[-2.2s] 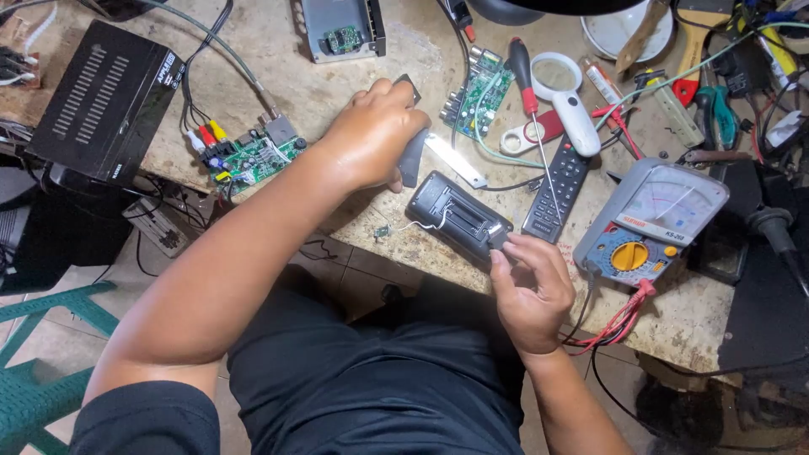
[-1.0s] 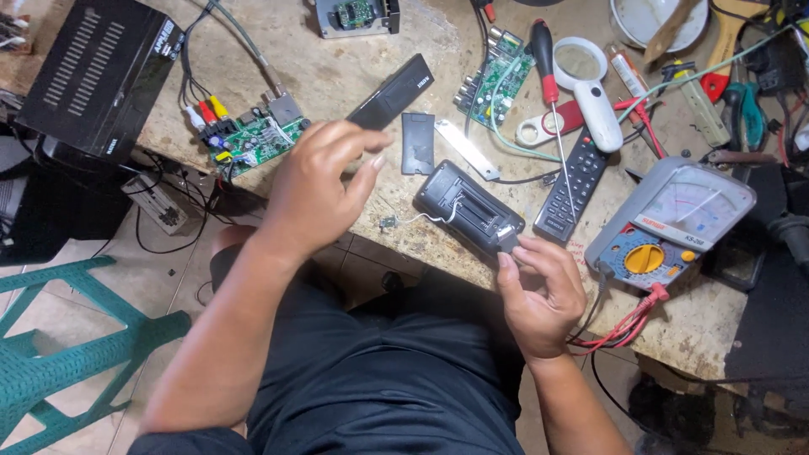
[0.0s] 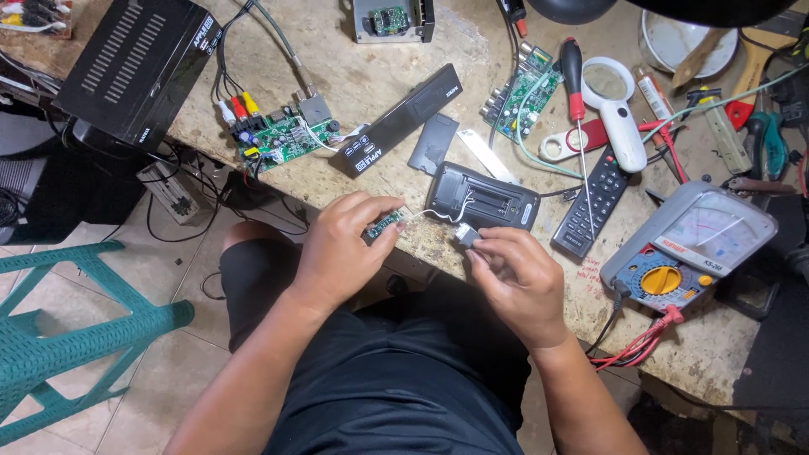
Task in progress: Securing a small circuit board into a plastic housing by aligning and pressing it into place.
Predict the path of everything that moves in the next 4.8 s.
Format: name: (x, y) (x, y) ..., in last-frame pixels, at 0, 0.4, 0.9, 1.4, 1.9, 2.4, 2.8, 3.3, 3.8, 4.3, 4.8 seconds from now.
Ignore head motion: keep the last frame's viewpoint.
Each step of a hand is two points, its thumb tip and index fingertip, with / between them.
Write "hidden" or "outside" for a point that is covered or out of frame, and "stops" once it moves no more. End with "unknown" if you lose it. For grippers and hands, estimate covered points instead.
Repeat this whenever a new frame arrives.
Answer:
small green circuit board with white wires: (384, 224) (390, 238) (398, 247) (402, 242) (446, 276) (490, 273) (491, 268) (484, 267) stops
small gray USB connector: (466, 235) (483, 257) (490, 261) stops
left hand: (396, 224)/(406, 204) (403, 239)/(414, 218) (404, 164)/(411, 143) (396, 258)/(410, 230) (442, 263)/(441, 247) (480, 259)/(471, 249) (478, 279)/(467, 252) (471, 283)/(463, 255) stops
right hand: (470, 252)/(475, 244) (488, 273)/(489, 264) (494, 276)/(497, 268) (503, 278)/(508, 267) (515, 269)/(518, 259) (488, 290)/(500, 275) (503, 281)/(508, 270) (498, 280)/(504, 270) stops

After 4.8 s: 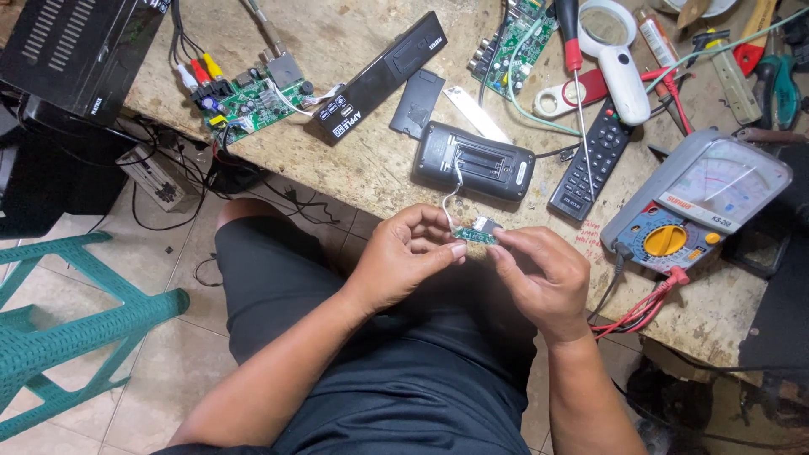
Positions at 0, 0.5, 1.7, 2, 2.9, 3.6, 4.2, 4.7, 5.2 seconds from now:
small green circuit board with white wires: (475, 236) (473, 236) (470, 235) (476, 238) (442, 241) stops
black plastic battery cover: (417, 104) (417, 104) (417, 104) (417, 104) (417, 104) (420, 88) (422, 75) (489, 91) (535, 157)
left hand: (460, 253)/(452, 226) (458, 254)/(452, 227) (455, 251)/(451, 225) (439, 218)/(430, 211) (439, 180)/(421, 118) (438, 192)/(408, 148) (403, 163)/(381, 152) (399, 166)/(393, 151) (405, 155)/(400, 149)
right hand: (490, 246)/(493, 232) (487, 246)/(490, 233) (483, 246)/(485, 231) (489, 249)/(491, 238) (464, 246)/(467, 230) (389, 109)/(425, 94) (415, 102)/(440, 94) (479, 115)/(497, 89) (543, 170)/(548, 137)

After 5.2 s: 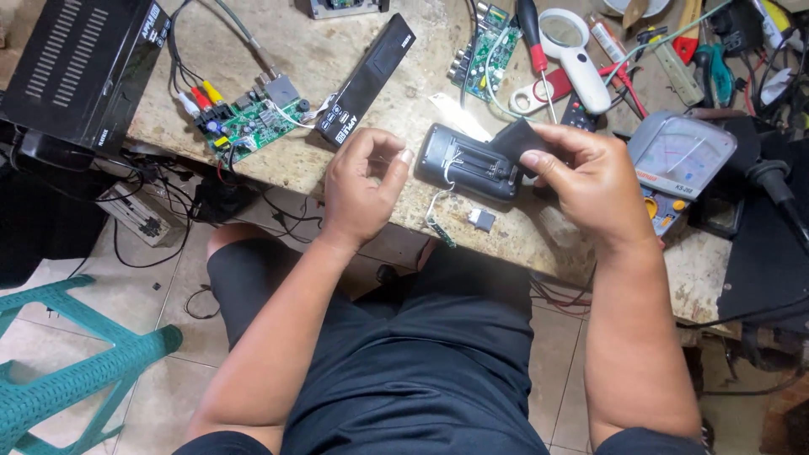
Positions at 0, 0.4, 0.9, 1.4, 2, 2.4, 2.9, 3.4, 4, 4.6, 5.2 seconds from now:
black plastic battery cover: (518, 144) (518, 182) (497, 174) (478, 156) (463, 139) (462, 133) (453, 133) (452, 119) (447, 120) (447, 127) (455, 128)
left hand: (402, 154)/(397, 148) (405, 149)/(400, 145) (474, 190)/(491, 139) (456, 165)/(454, 122) (438, 136)/(438, 130) (437, 134)/(432, 128) (430, 135)/(427, 138) (422, 125)/(423, 127) (425, 127)/(422, 132) (425, 129)/(422, 134) (431, 140)/(426, 134)
right hand: (526, 156)/(528, 126) (522, 189)/(524, 170) (500, 182)/(499, 152) (492, 190)/(493, 142) (491, 155)/(488, 135) (503, 152)/(510, 138) (522, 201)/(526, 196) (520, 205)/(520, 200) (520, 204)/(520, 197) (484, 234)/(493, 210) (494, 219)/(496, 214)

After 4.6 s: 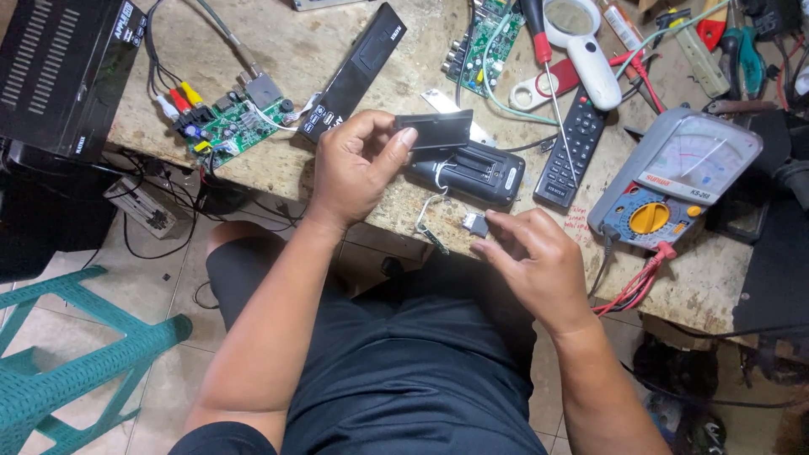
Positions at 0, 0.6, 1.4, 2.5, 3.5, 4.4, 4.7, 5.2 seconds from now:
small gray USB connector: (477, 224) (490, 221) (515, 215) (545, 214) (476, 243) (475, 247) stops
black plastic battery cover: (434, 130) (442, 131) (482, 202) (488, 219) (468, 238) (466, 249) stops
left hand: (411, 132)/(408, 137) (418, 143)/(413, 136) (455, 192)/(457, 191) (463, 212)/(460, 215) (458, 242)/(453, 230) (471, 276)/(469, 217) (470, 275)/(468, 217) (469, 279)/(467, 224)
right hand: (477, 241)/(487, 216) (488, 226)/(491, 220) (527, 227)/(526, 211) (565, 225)/(565, 208) (491, 252)/(499, 232) (490, 260)/(485, 237) (488, 259)/(488, 231) (486, 262)/(486, 258)

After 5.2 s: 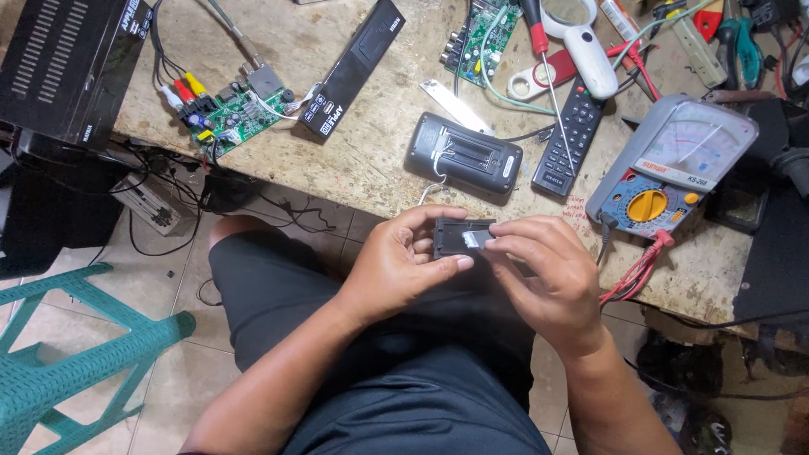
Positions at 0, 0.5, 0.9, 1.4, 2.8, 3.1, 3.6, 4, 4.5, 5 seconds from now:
small gray USB connector: (477, 239) (470, 237) (468, 238) (463, 240) (474, 245) (475, 245) (518, 213) (519, 196) stops
black plastic battery cover: (461, 240) (461, 240) (459, 240) (455, 239) (466, 239) (468, 239) (516, 208) (518, 190) stops
left hand: (467, 266)/(465, 213) (467, 266)/(465, 212) (468, 267)/(466, 213) (463, 264)/(462, 212) (464, 252)/(464, 219) (468, 251)/(469, 217) (425, 303)/(419, 280) (335, 294)/(334, 281) (363, 257)/(359, 252) (381, 252)/(377, 251)
right hand: (483, 249)/(483, 244) (483, 251)/(481, 240) (477, 253)/(476, 242) (473, 253)/(470, 246) (480, 258)/(482, 235) (481, 257)/(484, 235) (528, 221)/(532, 204) (526, 205)/(531, 191) stops

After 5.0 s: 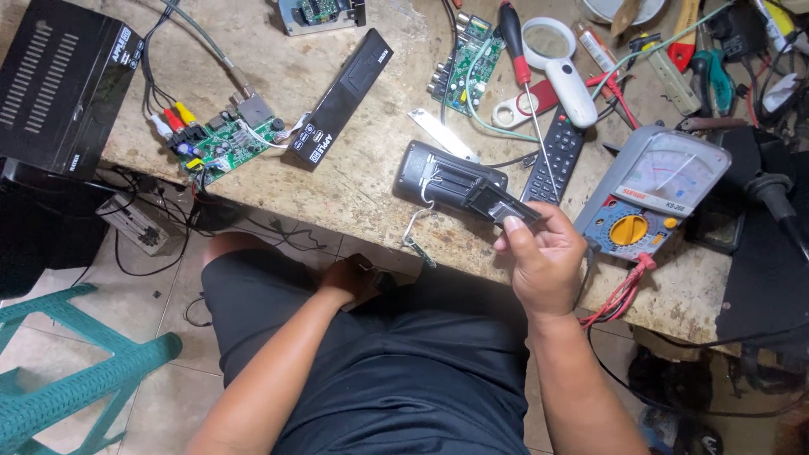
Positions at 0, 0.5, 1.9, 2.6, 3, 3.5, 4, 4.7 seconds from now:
left hand: (370, 270)/(367, 268) (377, 270)/(375, 265) (507, 357)/(506, 345) (490, 360)/(485, 355) (371, 283)/(367, 281) (380, 273)/(377, 271) stops

